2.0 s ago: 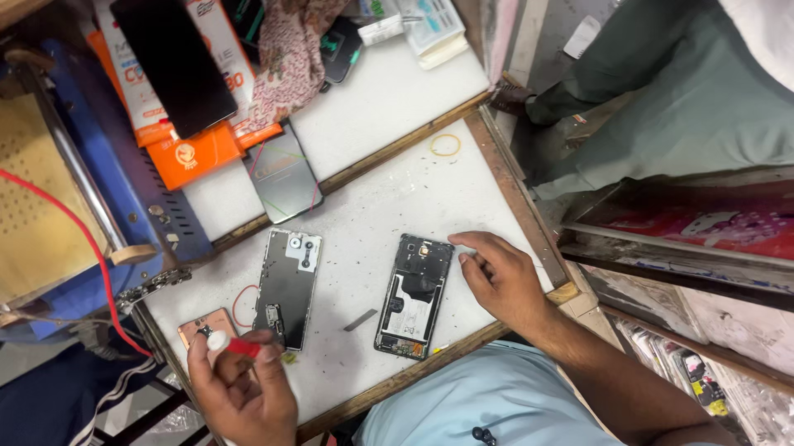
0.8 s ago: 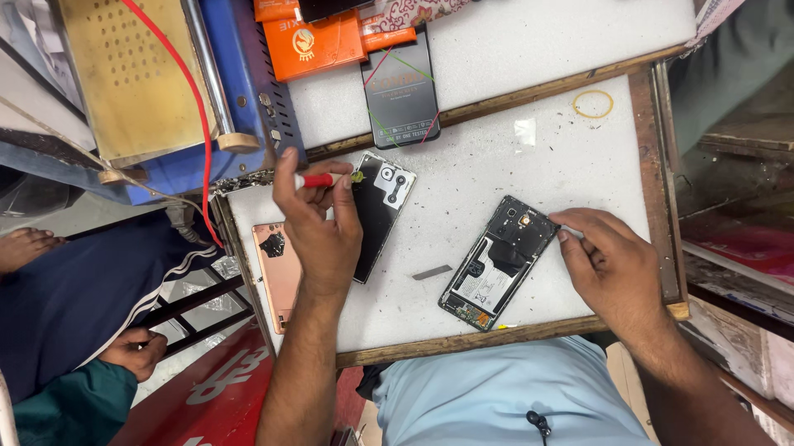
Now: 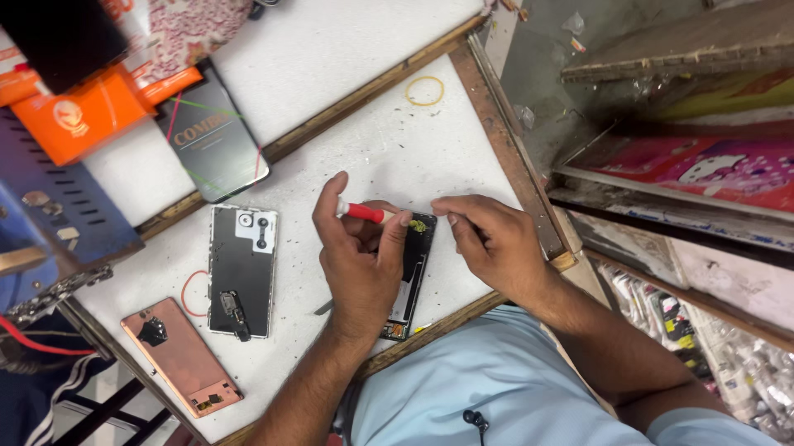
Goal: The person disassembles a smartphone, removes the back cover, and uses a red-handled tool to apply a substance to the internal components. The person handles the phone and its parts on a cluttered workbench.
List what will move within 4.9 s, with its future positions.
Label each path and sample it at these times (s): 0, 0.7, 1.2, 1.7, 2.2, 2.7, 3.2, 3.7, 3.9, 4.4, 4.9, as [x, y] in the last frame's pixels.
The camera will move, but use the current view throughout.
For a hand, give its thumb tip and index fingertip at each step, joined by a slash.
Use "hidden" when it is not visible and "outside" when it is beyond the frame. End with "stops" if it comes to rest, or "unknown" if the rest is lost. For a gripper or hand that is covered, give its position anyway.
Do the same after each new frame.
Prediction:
red and white handled screwdriver: [376, 217] [373, 217] [384, 222] [444, 247] [443, 237] [449, 227] [440, 229] [430, 241] [206, 297] [154, 295] [341, 217]
left hand: [402, 218]/[344, 179] [398, 214]/[339, 179] [405, 221]/[355, 193] [454, 252]/[488, 238] [439, 253]/[477, 233] [449, 253]/[474, 231] [441, 248]/[466, 231] [428, 263]/[452, 243] [232, 279]/[149, 287] [182, 281]/[90, 296] [363, 219]/[303, 181]
right hand: [452, 217]/[437, 201] [454, 220]/[438, 204] [454, 219]/[438, 201] [454, 223]/[440, 188] [457, 217]/[445, 184] [462, 221]/[444, 185] [452, 229]/[439, 188] [443, 225]/[435, 189] [452, 216]/[440, 190] [439, 218]/[428, 194] [445, 225]/[434, 205]

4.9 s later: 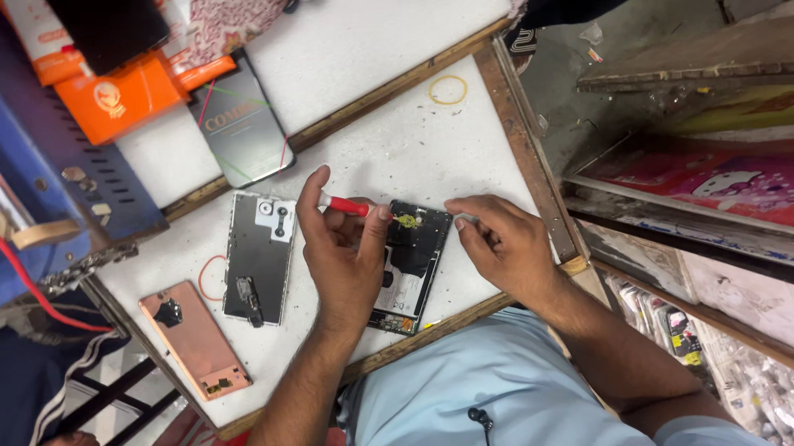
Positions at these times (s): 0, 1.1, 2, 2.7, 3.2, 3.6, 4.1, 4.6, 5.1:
red and white handled screwdriver: [360, 209] [387, 222] [393, 234] [441, 242] [441, 240] [448, 235] [441, 235] [435, 234] [429, 233]
left hand: [380, 213]/[324, 173] [412, 223]/[359, 185] [416, 225]/[378, 218] [450, 250]/[464, 244] [449, 257]/[477, 242] [444, 252]/[472, 232] [434, 247]/[459, 219] [433, 245]/[458, 229] [429, 248]/[457, 233]
right hand: [461, 223]/[452, 203] [450, 244]/[454, 233] [454, 238]/[452, 202] [458, 230]/[453, 203] [466, 227]/[454, 203] [464, 226]/[454, 203] [465, 222]/[456, 203] [460, 224]/[448, 201] [463, 220]/[448, 205]

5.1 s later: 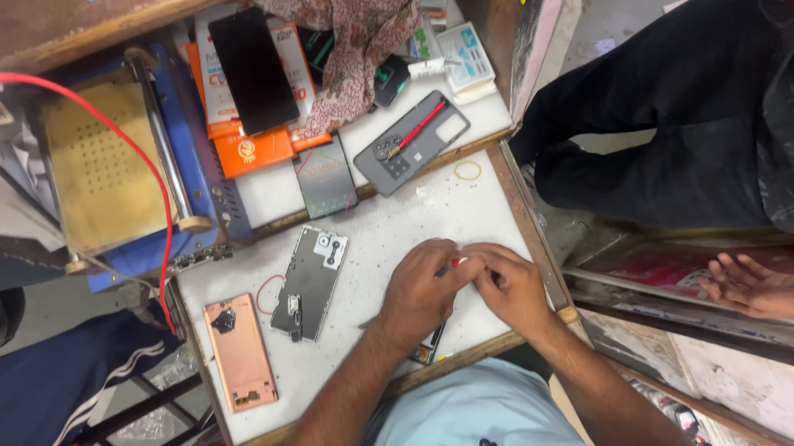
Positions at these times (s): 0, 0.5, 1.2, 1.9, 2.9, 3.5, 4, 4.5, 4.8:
red and white handled screwdriver: [457, 261] [309, 288] [260, 294] [334, 268] [393, 246] [392, 246] [398, 250] [446, 264] hidden
left hand: [454, 276]/[479, 260] [312, 302]/[293, 272] [283, 292]/[230, 281] [355, 269]/[299, 243] [412, 251]/[365, 220] [411, 250]/[364, 221] [416, 255]/[372, 226] [440, 284]/[462, 262] [433, 282]/[459, 258]
right hand: [480, 265]/[469, 251] [472, 265]/[462, 246] [465, 273]/[456, 251] [472, 276]/[468, 255] stops

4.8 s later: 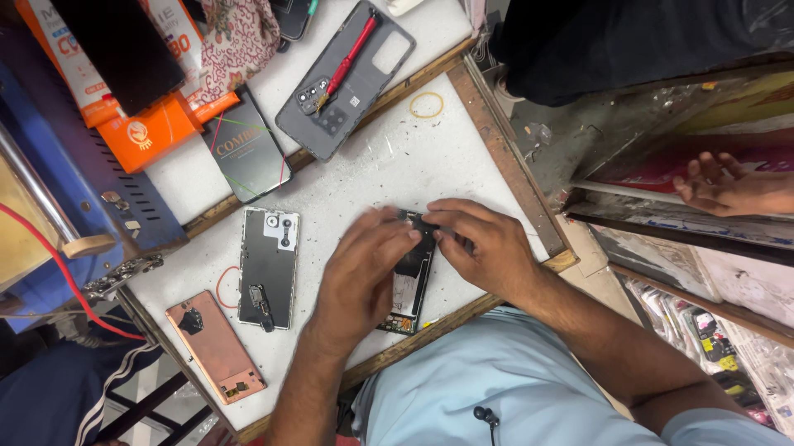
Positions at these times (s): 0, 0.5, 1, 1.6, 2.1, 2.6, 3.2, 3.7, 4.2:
red and white handled screwdriver: hidden hidden hidden [303, 284] [154, 288] [159, 295] stops
dark phone back cover with white camera surround: [268, 268] [268, 268] [268, 268] [268, 268] [268, 268] [268, 275] [390, 266] [387, 268] [309, 252]
left hand: [390, 258]/[407, 232] [402, 252]/[409, 223] [398, 245]/[404, 222] [323, 271]/[292, 245] [183, 307]/[155, 288] [290, 315]/[230, 291] [407, 315]/[360, 281] [402, 314]/[358, 278] [336, 289]/[279, 263]
right hand: [439, 237]/[430, 218] [440, 236]/[431, 219] [440, 236]/[429, 220] [433, 239]/[421, 220] [432, 236]/[418, 220] [436, 237]/[422, 219] [448, 239]/[419, 190] [448, 238]/[420, 195] [402, 273]/[389, 216]

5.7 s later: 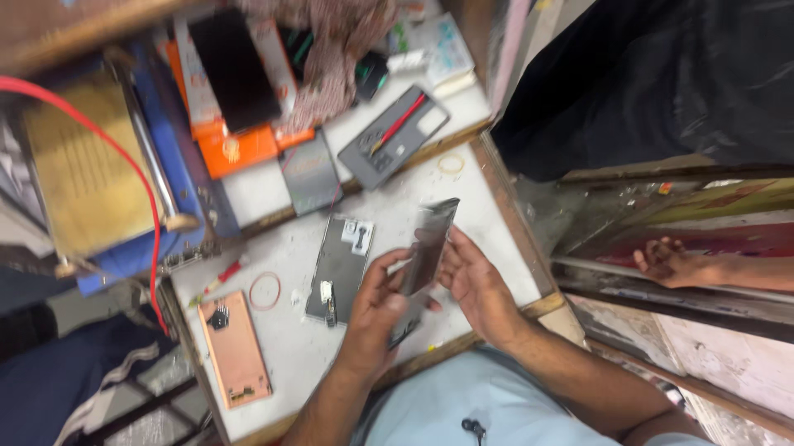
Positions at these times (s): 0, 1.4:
opened black smartphone with exposed internals: [422, 266] [467, 245]
left hand: [409, 304]/[411, 254] [353, 309]/[310, 268]
right hand: [478, 261]/[440, 231] [515, 225]/[452, 206]

